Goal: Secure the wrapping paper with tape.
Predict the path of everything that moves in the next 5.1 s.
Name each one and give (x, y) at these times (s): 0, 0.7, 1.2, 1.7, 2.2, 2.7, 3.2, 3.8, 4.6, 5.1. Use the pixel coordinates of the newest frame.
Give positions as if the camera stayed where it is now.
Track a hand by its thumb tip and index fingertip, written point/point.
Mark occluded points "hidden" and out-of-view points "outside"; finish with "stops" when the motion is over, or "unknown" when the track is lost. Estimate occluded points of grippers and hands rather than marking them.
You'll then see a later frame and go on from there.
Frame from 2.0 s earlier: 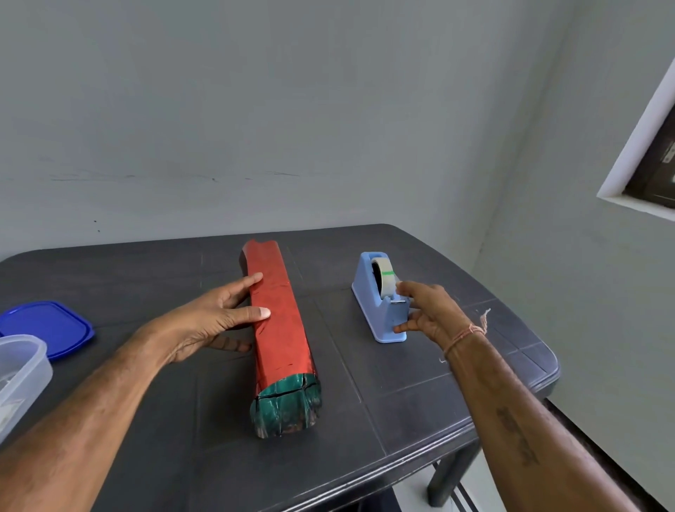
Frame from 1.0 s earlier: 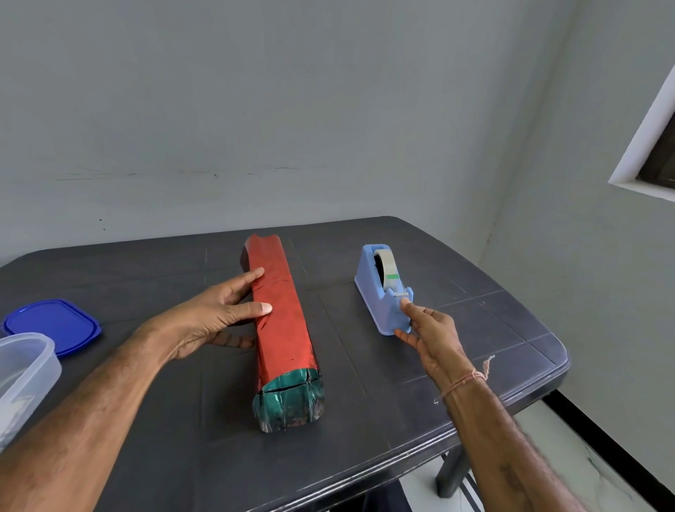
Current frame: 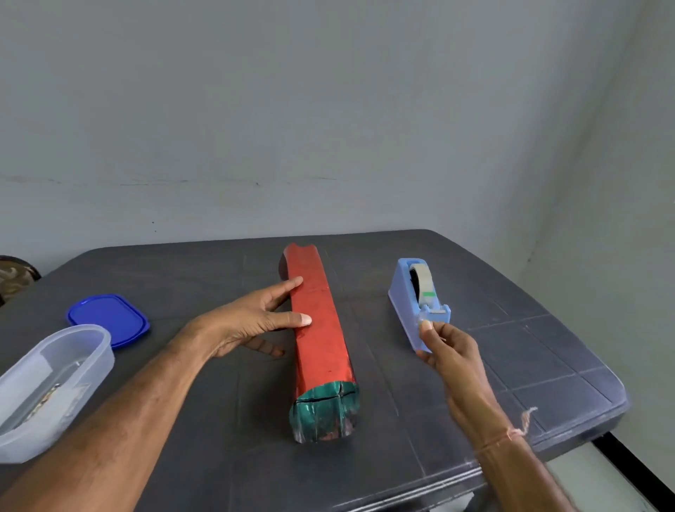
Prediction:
strip of clear tape: (424, 322) (304, 288) (301, 298) (305, 299) stops
left hand: (312, 317)/(304, 273) (316, 331)/(302, 276) (315, 329)/(301, 277) (316, 330)/(302, 276) stops
right hand: (421, 322)/(412, 334) (301, 287)/(319, 295) (293, 301)/(319, 295) (302, 301)/(335, 288) (297, 294)/(330, 297) (446, 287)/(447, 298) (432, 300)/(440, 306) (436, 308)/(438, 316) (439, 313)/(436, 325) (441, 317)/(434, 326)

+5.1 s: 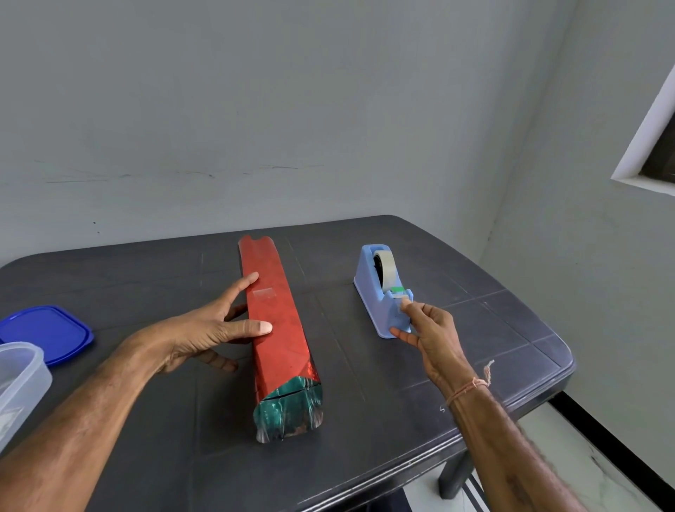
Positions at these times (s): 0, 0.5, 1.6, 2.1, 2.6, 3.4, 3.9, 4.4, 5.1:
strip of clear tape: (402, 300) (403, 303) (405, 304) (403, 306) (401, 317) (267, 304) (262, 316) (265, 326) (279, 320)
left hand: (276, 330)/(264, 271) (276, 328)/(263, 272) (274, 329)/(263, 273) (273, 328)/(263, 272) (275, 328)/(262, 273) (273, 338)/(255, 271) (273, 343)/(255, 270) stops
right hand: (403, 301)/(397, 310) (405, 305)/(398, 309) (406, 304)/(402, 312) (405, 307)/(398, 312) (401, 318)/(396, 323) (265, 303)/(279, 313) (255, 315)/(276, 317) (264, 327)/(292, 318) (291, 319)/(310, 320)

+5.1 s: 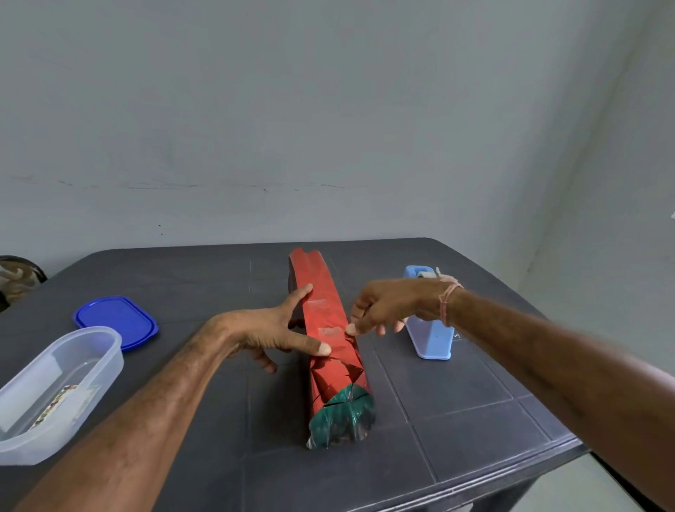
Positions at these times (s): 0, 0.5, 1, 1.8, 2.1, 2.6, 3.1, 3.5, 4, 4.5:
box wrapped in red foil paper: (330, 342) (329, 342) (329, 342) (331, 360) stops
strip of clear tape: (317, 304) (317, 303) (316, 304) (322, 324) stops
strip of clear tape: (331, 331) (328, 332) (328, 333) (333, 359) (329, 357) stops
left hand: (330, 354)/(310, 281) (332, 354)/(310, 282) (310, 294)/(316, 277) stops
right hand: (343, 331)/(359, 334) (331, 319)/(345, 323) (326, 301)/(336, 300) (330, 309)/(346, 312) (370, 294)/(379, 294) (436, 303)/(444, 311) (439, 308)/(444, 317) (438, 310)/(444, 317) (436, 307)/(440, 314) (441, 312)/(440, 317)

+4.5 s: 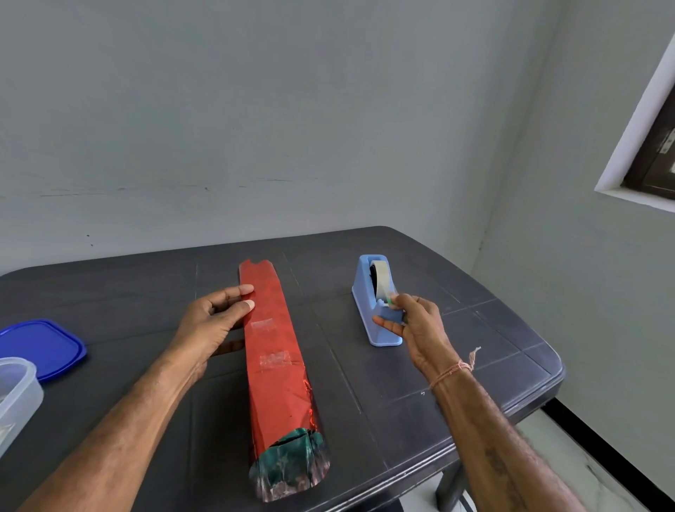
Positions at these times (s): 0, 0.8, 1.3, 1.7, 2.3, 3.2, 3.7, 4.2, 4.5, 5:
strip of clear tape with green mark: (391, 303) (392, 312) (391, 314) (391, 315) (389, 315) (389, 314) (390, 316) (388, 323) (389, 321) (389, 330)
right hand: (389, 300)/(389, 304) (391, 309)/(385, 304) (391, 313)/(387, 305) (391, 312)/(389, 304) (393, 316)/(395, 326) (391, 315)/(390, 314) (391, 317)/(388, 311) (391, 323)/(390, 321) (388, 322)/(386, 324) (388, 334)/(384, 342)

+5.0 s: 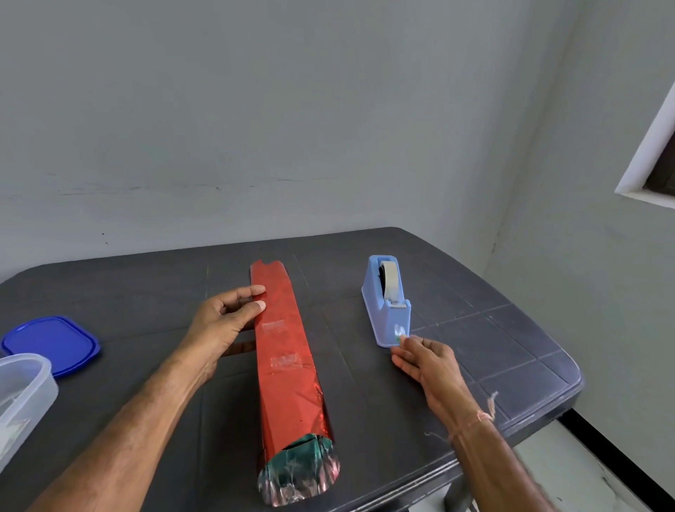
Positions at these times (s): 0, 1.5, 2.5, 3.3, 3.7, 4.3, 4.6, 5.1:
box wrapped in red foil paper: (286, 365) (288, 353) (291, 352) (288, 351) (288, 350) (287, 351) (290, 351) (310, 354)
strip of clear tape with green mark: (400, 334) (263, 280) (266, 295) (276, 294) (277, 292) (270, 290) (276, 287) (283, 287)
left hand: (264, 299)/(266, 284) (266, 304)/(263, 278) (266, 305)/(266, 277) (268, 304)/(264, 275) (268, 303)/(263, 273) (268, 302)/(251, 290) (264, 296)/(261, 298) (270, 309)/(264, 301)
right hand: (399, 338)/(395, 346) (258, 276)/(277, 282) (257, 292)/(295, 280) (275, 281)/(295, 291) (274, 277)/(298, 276) (275, 283)/(291, 281) (280, 290)/(294, 280) (261, 306)/(290, 277)

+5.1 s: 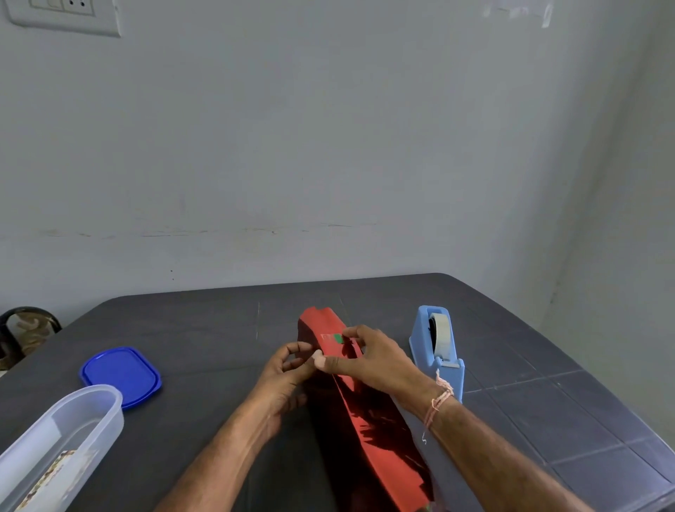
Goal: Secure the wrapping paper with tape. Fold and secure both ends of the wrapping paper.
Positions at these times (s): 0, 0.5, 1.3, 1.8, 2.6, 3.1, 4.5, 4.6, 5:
box wrapped in red foil paper: (361, 412) (353, 397) (331, 375) (336, 387) (334, 388) (334, 389) (332, 382) stops
left hand: (322, 360)/(315, 350) (320, 334)/(317, 344) (331, 348)/(297, 294) (324, 352)/(300, 296) (318, 357)/(325, 314) (316, 309)/(322, 321) (327, 310)/(342, 300) (326, 309)/(345, 299) (331, 303)/(346, 298)
right hand: (316, 358)/(342, 327) (358, 352)/(358, 326) (351, 339)/(359, 303) (349, 345)/(363, 293) (350, 368)/(349, 303) (348, 390)/(339, 310) (352, 400)/(339, 317) stops

